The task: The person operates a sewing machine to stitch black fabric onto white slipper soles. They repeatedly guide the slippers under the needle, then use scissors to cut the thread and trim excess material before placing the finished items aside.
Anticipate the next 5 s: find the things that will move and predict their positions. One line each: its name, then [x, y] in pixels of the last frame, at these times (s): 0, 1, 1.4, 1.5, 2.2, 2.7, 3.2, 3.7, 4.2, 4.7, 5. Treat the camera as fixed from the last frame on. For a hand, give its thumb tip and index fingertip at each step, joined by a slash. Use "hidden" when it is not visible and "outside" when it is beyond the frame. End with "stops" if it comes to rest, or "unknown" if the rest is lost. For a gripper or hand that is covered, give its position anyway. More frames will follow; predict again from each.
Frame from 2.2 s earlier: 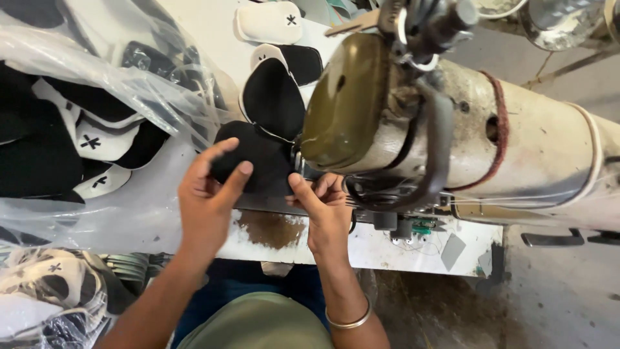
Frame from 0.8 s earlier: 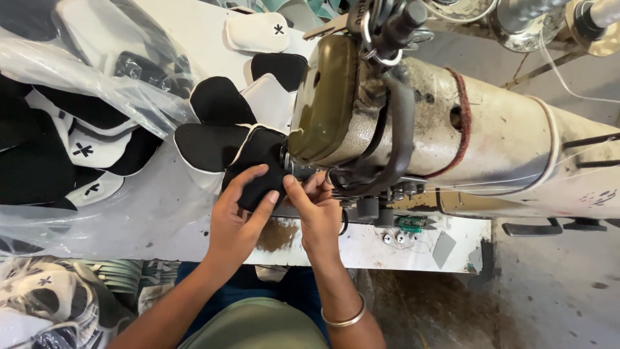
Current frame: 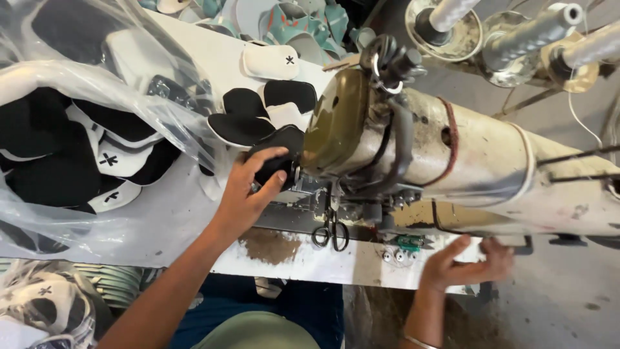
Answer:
black-handled scissors: [329, 219] [329, 219] [329, 219] [329, 219] [329, 219] [329, 219] [329, 219] [335, 233] [331, 257] [301, 294] [333, 247]
white sewing thread: hidden hidden hidden hidden [310, 232] [295, 223] [301, 232] [301, 238] [274, 221] [280, 222] [273, 219]
left hand: [281, 177]/[279, 154] [290, 178]/[288, 144] [291, 191]/[289, 184] [287, 222]/[278, 228] [297, 245]/[295, 236] [281, 272]/[282, 268] [272, 278]/[266, 248] [273, 290]/[277, 280] [247, 255]/[251, 246] [249, 254]/[251, 247] [241, 248]/[248, 244]
right hand: [475, 238]/[489, 239] outside outside outside outside [400, 261]/[386, 238] [287, 295]/[282, 290] [326, 253]/[336, 243] [329, 275]/[327, 277] [321, 322]/[324, 298] [334, 275]/[343, 261]

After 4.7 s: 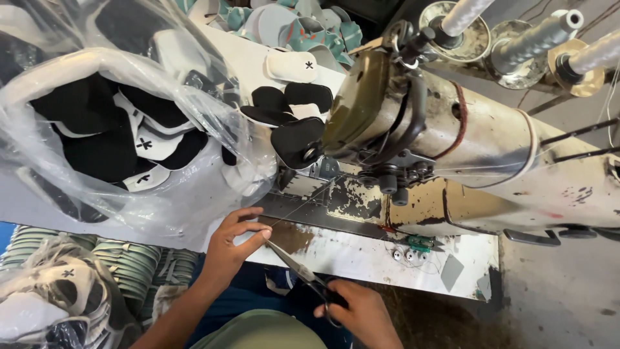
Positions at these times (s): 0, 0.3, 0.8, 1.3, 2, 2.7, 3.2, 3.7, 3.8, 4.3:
black-handled scissors: [312, 279] [343, 239] [333, 218] stops
white sewing thread: [295, 207] [288, 206] [291, 224] [335, 181] [328, 165] [322, 162] [332, 162] [324, 172] [302, 191] [327, 189]
left hand: [265, 236]/[267, 230] [257, 231]/[263, 229] [275, 259]/[278, 251] [291, 173]/[288, 165] [305, 171]/[301, 166] [300, 169]/[294, 162] [300, 169]/[295, 161] [302, 181]/[295, 175] [291, 218]/[287, 210] [306, 172]/[302, 157]
right hand: [331, 307]/[334, 285] [344, 266]/[352, 253] [290, 260]/[281, 241] [337, 190]/[339, 184] [331, 173]/[340, 169] [324, 171]/[332, 166] [332, 171]/[338, 169] [323, 181]/[332, 173] [311, 211]/[313, 197] [337, 205]/[334, 198]

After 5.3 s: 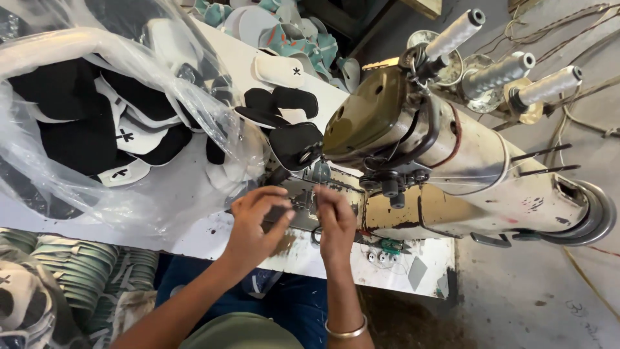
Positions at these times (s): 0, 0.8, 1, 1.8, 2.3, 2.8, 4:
black-handled scissors: [318, 224] [320, 226] [308, 276] [335, 216] [332, 190] stops
white sewing thread: [303, 202] [277, 203] [274, 201] [281, 209] [311, 189] [322, 163] [321, 162]
left hand: [293, 219]/[289, 209] [257, 224]/[257, 221] [257, 222]/[257, 217] [265, 232]/[266, 229] [288, 196]/[287, 188] [306, 162]/[306, 148] [305, 162]/[304, 148]
right hand: [320, 203]/[316, 192] [315, 244]/[317, 246] [303, 290]/[307, 282] [324, 239]/[331, 227] [316, 200]/[315, 193] [323, 169]/[324, 165] [323, 167]/[321, 162]

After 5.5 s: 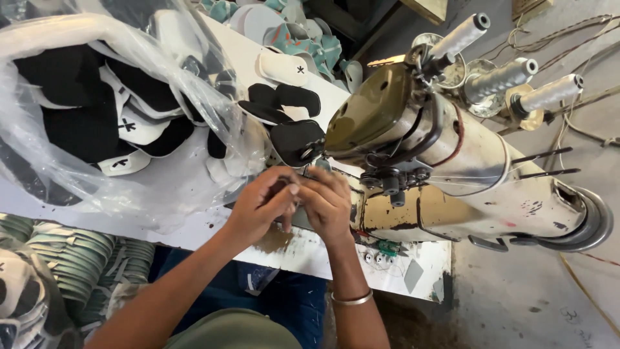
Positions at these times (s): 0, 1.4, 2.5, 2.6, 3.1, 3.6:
black and white slipper piece: [297, 142] [291, 163] [304, 143] stops
left hand: [291, 188]/[296, 184] [297, 194]/[298, 164] [281, 183]/[282, 159] [258, 204]/[259, 185] [205, 170]/[198, 155] [242, 140]/[221, 121]
right hand: [303, 190]/[302, 184] [328, 161]/[334, 167] [404, 220]/[423, 209] [336, 190]/[343, 181] [321, 157]/[322, 144] [305, 246]/[305, 242]

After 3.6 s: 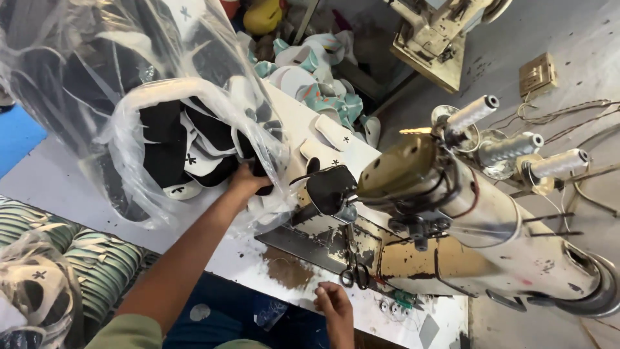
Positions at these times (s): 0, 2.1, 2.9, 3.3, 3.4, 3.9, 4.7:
black and white slipper piece: [258, 176] [295, 282] [303, 292] [321, 270] [327, 259] [338, 234] [344, 211]
left hand: [278, 182]/[260, 163] [288, 289]/[296, 274] [308, 315]/[314, 300] [333, 297]/[338, 269] [342, 285]/[343, 255] [350, 256]/[350, 220] [350, 233]/[360, 201]
right hand: [322, 291]/[321, 287] [303, 301]/[301, 290] [321, 310]/[320, 298] [345, 266]/[339, 260] [348, 253]/[344, 248] [357, 238]/[368, 245] [352, 241]/[362, 248]

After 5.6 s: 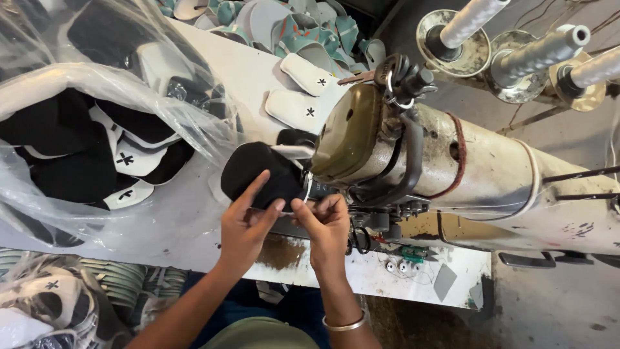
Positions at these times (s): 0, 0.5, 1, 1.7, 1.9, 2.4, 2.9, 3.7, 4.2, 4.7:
black and white slipper piece: [263, 176] [264, 188] [268, 209] [277, 192] [281, 187] [279, 179] [267, 157] [252, 177] stops
white sewing thread: hidden hidden hidden hidden hidden hidden hidden [303, 165] [363, 197] [321, 229]
left hand: [278, 205]/[265, 175] [255, 202]/[248, 182] [276, 241]/[273, 227] [286, 227]/[283, 208] [289, 221]/[285, 201] [287, 209]/[277, 184] [271, 165]/[261, 143] [294, 186]/[297, 169] [332, 235]/[331, 228] [298, 272]/[302, 270]
right hand: [301, 204]/[321, 209] [310, 200]/[325, 213] [307, 203]/[324, 216] [308, 206]/[324, 214] [312, 205]/[325, 215] [508, 252]/[522, 259] outside outside outside [481, 263]/[469, 257]

